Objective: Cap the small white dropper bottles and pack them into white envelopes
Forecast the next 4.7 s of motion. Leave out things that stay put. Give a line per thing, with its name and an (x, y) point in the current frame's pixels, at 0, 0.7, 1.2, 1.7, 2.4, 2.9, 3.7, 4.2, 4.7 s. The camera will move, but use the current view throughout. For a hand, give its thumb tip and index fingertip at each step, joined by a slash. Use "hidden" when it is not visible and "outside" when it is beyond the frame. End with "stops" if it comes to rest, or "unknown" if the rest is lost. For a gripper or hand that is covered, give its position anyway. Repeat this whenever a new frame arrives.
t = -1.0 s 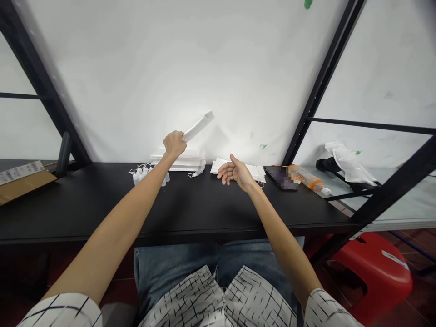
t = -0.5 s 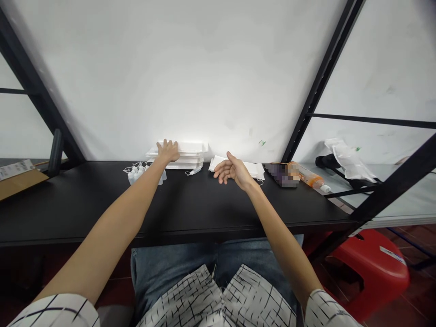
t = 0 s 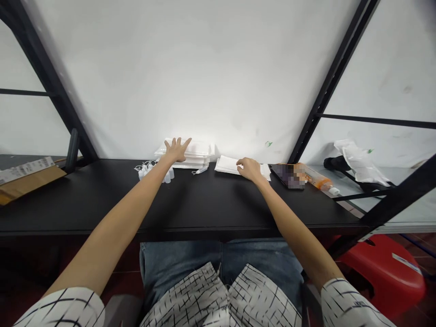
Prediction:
white envelope: (242, 167) (241, 169) (242, 167) (216, 176) (209, 195) (184, 195) stops
small white dropper bottle: (202, 169) (202, 169) (202, 169) (202, 169) (202, 169) (199, 171) (216, 180) (215, 181) hidden
left hand: (184, 157)/(190, 138) (206, 171)/(203, 168) (193, 167)/(191, 174) unknown
right hand: (240, 168)/(236, 166) (246, 173)/(242, 172) (250, 167)/(246, 163) (229, 175)/(223, 172) (210, 177)/(208, 177) (203, 171)/(199, 171) (216, 173)/(219, 175) (217, 178)/(218, 178) (217, 190)/(214, 187)

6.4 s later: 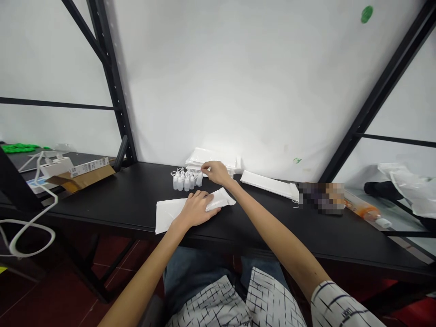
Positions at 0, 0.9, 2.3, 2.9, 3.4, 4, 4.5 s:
small white dropper bottle: (205, 173) (229, 190) hidden hidden hidden hidden hidden
small white dropper bottle: (200, 180) (200, 180) (200, 180) (200, 180) (203, 177) (232, 191) (227, 194)
right hand: (205, 169)/(202, 171) (232, 188)/(234, 188) (227, 206)/(224, 207) (206, 169)/(204, 168) (208, 169)/(206, 171) (235, 186)/(236, 187) (226, 202)/(223, 202)

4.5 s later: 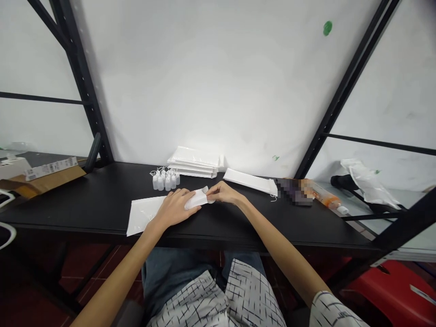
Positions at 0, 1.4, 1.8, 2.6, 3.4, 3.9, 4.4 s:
white envelope: (169, 209) (228, 183) (223, 189) (232, 162) (199, 157) stops
left hand: (198, 206)/(196, 194) (247, 183)/(242, 167) (241, 195)/(242, 173) (215, 170)/(217, 166) (199, 159)/(195, 153) (200, 155)/(198, 145) (205, 179)/(203, 169)
right hand: (207, 199)/(204, 200) (250, 165)/(248, 173) (243, 174)/(246, 178) (264, 160)/(255, 171) (250, 168)/(246, 182) (248, 174)/(246, 183) (249, 185)/(249, 180)

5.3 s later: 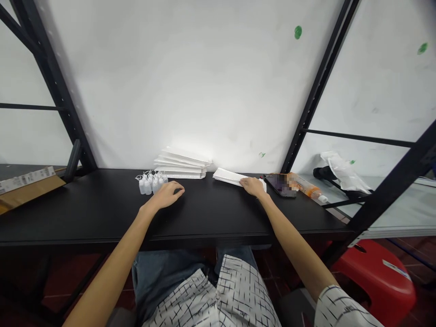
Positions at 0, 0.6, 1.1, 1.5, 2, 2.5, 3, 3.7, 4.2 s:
white envelope: (239, 180) (228, 172) (193, 202) (175, 204) (171, 205) (172, 205) (172, 204) (172, 203) (164, 204)
small white dropper bottle: (166, 181) (166, 181) (166, 181) (166, 181) (166, 181) (166, 178) (209, 171) hidden hidden
left hand: (185, 189)/(185, 191) (178, 178)/(180, 179) (194, 191)/(195, 191) (185, 214)/(185, 198) (186, 213)/(184, 200) (185, 209)/(185, 202) (184, 207)/(182, 198) (183, 207)/(179, 198) (180, 209)/(185, 197)
right hand: (241, 181)/(241, 183) (239, 177)/(234, 175) (201, 209)/(201, 209) (183, 180)/(184, 183) (163, 173)/(160, 174) (169, 172)/(167, 175) (207, 167)/(209, 169) (204, 197)/(202, 200) (181, 173)/(177, 173)

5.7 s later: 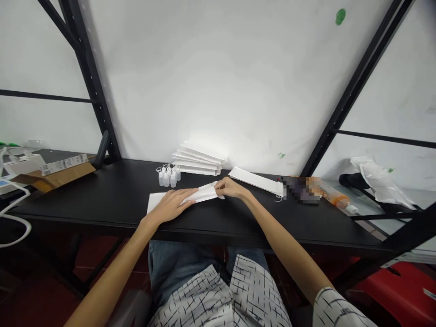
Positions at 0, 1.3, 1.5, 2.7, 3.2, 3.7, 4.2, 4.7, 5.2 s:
white envelope: (185, 198) (186, 199) (185, 198) (189, 200) (202, 197) (230, 176) (239, 173) (222, 171) (199, 169)
small white dropper bottle: (178, 174) (180, 166) (204, 160) (221, 189) hidden hidden hidden hidden hidden
left hand: (194, 200)/(198, 190) (194, 200)/(198, 191) (194, 200)/(197, 191) (197, 204)/(201, 193) (209, 201)/(213, 191) (231, 178)/(236, 171) (233, 184)/(234, 167) (173, 159)/(174, 155) (161, 159)/(162, 158)
right hand: (216, 193)/(217, 196) (187, 158)/(184, 160) (203, 156)/(202, 157) (223, 193)/(220, 192) (228, 188)/(227, 190) (261, 160)/(259, 162) (259, 165)/(259, 167) (246, 165)/(244, 166) (223, 168)/(223, 170)

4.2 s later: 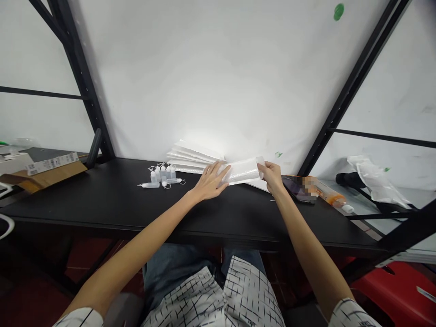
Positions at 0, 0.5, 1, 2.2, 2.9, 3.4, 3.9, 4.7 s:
white envelope: (235, 173) (218, 170) (195, 168) (185, 175) (191, 176) stops
bunch of small white dropper bottles: (161, 176) (161, 176) (160, 177) (163, 184) (175, 189) (189, 191) (210, 192) (197, 192)
left hand: (228, 184)/(230, 167) (167, 158)/(168, 154) (154, 158)/(156, 157) (164, 164)/(163, 162) (178, 182)/(179, 182) (192, 185)/(194, 185) (213, 177)/(216, 174) (187, 171)/(192, 174)
right hand: (255, 164)/(255, 166) (243, 165)/(240, 165) (219, 167)/(219, 169) (209, 175)/(211, 179) (176, 198)/(179, 181) (192, 185)/(190, 175) (213, 194)/(212, 181) (192, 205)/(193, 183)

